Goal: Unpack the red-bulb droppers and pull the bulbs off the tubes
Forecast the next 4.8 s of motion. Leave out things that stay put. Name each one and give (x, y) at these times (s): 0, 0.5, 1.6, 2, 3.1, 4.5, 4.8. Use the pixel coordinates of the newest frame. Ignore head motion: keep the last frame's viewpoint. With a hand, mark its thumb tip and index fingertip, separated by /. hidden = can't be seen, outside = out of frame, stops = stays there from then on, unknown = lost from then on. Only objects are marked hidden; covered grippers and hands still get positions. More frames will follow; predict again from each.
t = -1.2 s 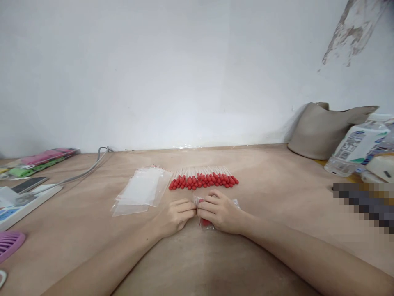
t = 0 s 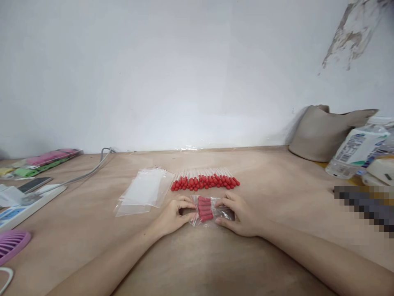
bunch of red-bulb droppers: (208, 215) (207, 213) (202, 212) (191, 206) (191, 172) hidden hidden
left hand: (199, 213)/(200, 211) (203, 221)/(199, 208) (199, 216)/(201, 213) (190, 208)/(189, 207) (188, 171)/(192, 170) (196, 206)/(196, 204) (191, 208)/(196, 203)

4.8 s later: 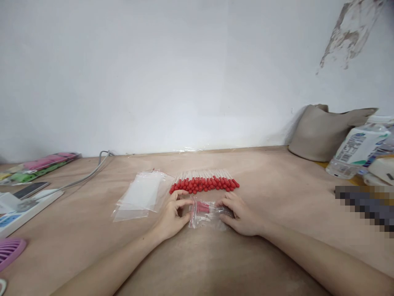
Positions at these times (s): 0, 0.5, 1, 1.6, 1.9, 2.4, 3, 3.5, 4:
clear zip bag: (208, 215) (224, 232) (209, 220) (205, 216) (205, 216) (207, 217) (199, 212) (197, 219) hidden
small bunch of red-bulb droppers: (207, 209) (218, 233) (211, 221) (208, 215) (208, 213) (217, 212) (229, 199) (248, 164) (221, 180)
left hand: (190, 212)/(195, 207) (203, 236)/(216, 223) (198, 230)/(205, 227) (196, 216)/(195, 218) (196, 213)/(199, 211) (198, 220)/(206, 205) (194, 221)/(198, 215) (202, 232)/(214, 214) unknown
right hand: (223, 216)/(216, 209) (222, 232)/(225, 217) (231, 207)/(227, 205) (221, 220)/(218, 211) (214, 222)/(214, 211) (223, 220)/(224, 212) (232, 198)/(231, 196) (254, 160)/(252, 159) (219, 181)/(217, 178)

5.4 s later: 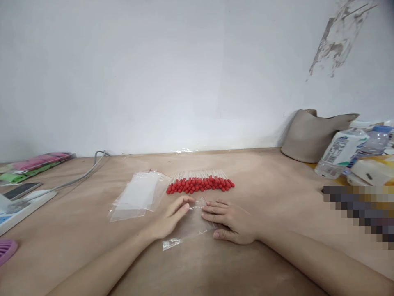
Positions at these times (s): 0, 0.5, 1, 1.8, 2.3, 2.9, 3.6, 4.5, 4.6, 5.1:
clear zip bag: (188, 224) (171, 201) (148, 192) (143, 193) stops
red rubber dropper bulb: hidden hidden hidden (169, 188) (172, 189) (196, 208) (200, 209) (198, 211) stops
clear glass dropper tube: hidden hidden hidden (173, 178) (178, 179) (207, 209) (205, 209) (203, 211) stops
left hand: (189, 207)/(194, 203) (164, 191)/(162, 189) (150, 186)/(152, 179) (171, 190)/(170, 190) (169, 192)/(172, 187) (194, 214)/(199, 202) (200, 214)/(205, 204) (200, 216)/(204, 214) stops
right hand: (217, 239)/(202, 216) (217, 231)/(206, 212) (216, 231)/(206, 215) (217, 231)/(207, 215) (218, 220)/(211, 200) (210, 211)/(205, 210) (206, 211)/(202, 213) (207, 214)/(207, 222) (208, 214)/(207, 222) (210, 217)/(205, 217)

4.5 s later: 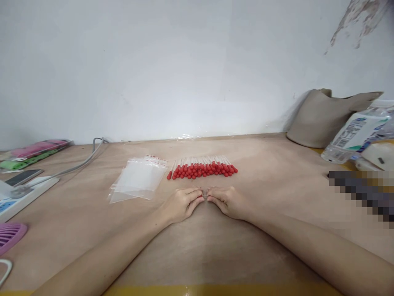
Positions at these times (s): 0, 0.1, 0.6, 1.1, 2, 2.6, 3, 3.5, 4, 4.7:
red rubber dropper bulb: (201, 196) (201, 196) (200, 198) (171, 174) (170, 187) stops
clear glass dropper tube: (206, 196) (205, 196) (206, 198) (217, 178) (214, 182) stops
red rubber dropper bulb: (169, 175) (169, 175) (169, 175) (170, 175) (170, 174) (168, 167) (197, 192) (203, 195) stops
clear glass dropper tube: (173, 165) (173, 165) (173, 165) (173, 165) (174, 165) (179, 153) (209, 192) (208, 195) stops
left hand: (202, 200)/(206, 198) (201, 200)/(205, 199) (201, 200)/(204, 200) (177, 183)/(179, 179) (169, 174)/(165, 177) (171, 171)/(168, 172) (196, 195)/(195, 195) (204, 199)/(208, 192) (203, 201)/(208, 194) (204, 203)/(207, 199)
right hand: (210, 199)/(209, 206) (210, 199)/(209, 205) (212, 201)/(207, 201) (224, 183)/(218, 178) (209, 200)/(211, 190) (218, 189)/(218, 171) (214, 199)/(209, 187) (212, 198)/(207, 195) (209, 200)/(204, 197) (212, 201)/(206, 202)

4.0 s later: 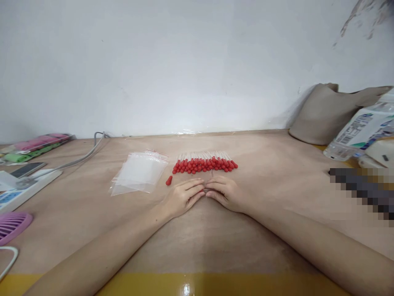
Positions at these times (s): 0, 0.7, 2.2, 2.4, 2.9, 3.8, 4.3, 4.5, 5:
red rubber dropper bulb: (203, 191) (203, 191) (166, 173) (166, 174) hidden hidden (166, 178) stops
clear glass dropper tube: (206, 191) (206, 191) (218, 177) stops
red rubber dropper bulb: hidden (175, 170) (175, 170) (175, 170) (176, 169) (192, 182) (199, 189) (200, 187) (204, 187)
clear glass dropper tube: hidden hidden hidden hidden (180, 159) (205, 175) (210, 190) stops
left hand: (202, 195)/(207, 188) (203, 196)/(206, 193) (173, 173)/(170, 171) (174, 171)/(171, 174) (186, 168)/(184, 163) (187, 185)/(190, 181) (194, 191)/(198, 186) (202, 195)/(206, 180) (205, 192)/(209, 185)
right hand: (208, 194)/(203, 191) (211, 195)/(205, 196) (223, 180)/(218, 179) (215, 187)/(214, 181) (212, 193)/(213, 180) (215, 190)/(218, 165) (215, 191)/(210, 188) (216, 191)/(210, 189) (212, 194)/(206, 185)

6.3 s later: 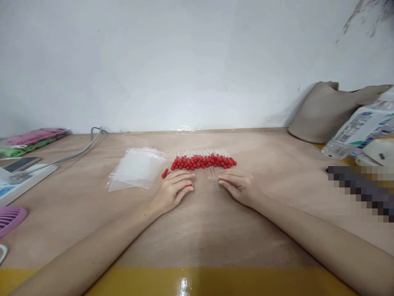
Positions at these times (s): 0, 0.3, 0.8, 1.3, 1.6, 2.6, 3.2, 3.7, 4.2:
red rubber dropper bulb: (190, 188) (162, 159) (161, 173) hidden hidden hidden (161, 172) stops
clear glass dropper tube: (216, 181) (220, 171) (217, 174) stops
red rubber dropper bulb: (173, 167) (173, 167) (173, 167) (173, 167) (173, 166) (185, 155) (198, 186) (202, 190) (202, 191)
clear glass dropper tube: hidden hidden hidden hidden (177, 156) (193, 145) (210, 186) (207, 191) (206, 192)
left hand: (193, 186)/(195, 184) (166, 161)/(167, 159) (168, 168)/(163, 171) (169, 164)/(164, 163) (175, 165)/(174, 163) (185, 159)/(188, 155) (193, 188)/(200, 182) (202, 192)/(207, 187) (202, 193)/(207, 188)
right hand: (223, 182)/(215, 179) (228, 175)/(222, 170) (218, 181)/(219, 179) (214, 190)/(216, 179) (215, 195)/(211, 179) (215, 186)/(213, 169) (215, 185)/(212, 183) (210, 194)/(208, 188) (211, 193)/(206, 194)

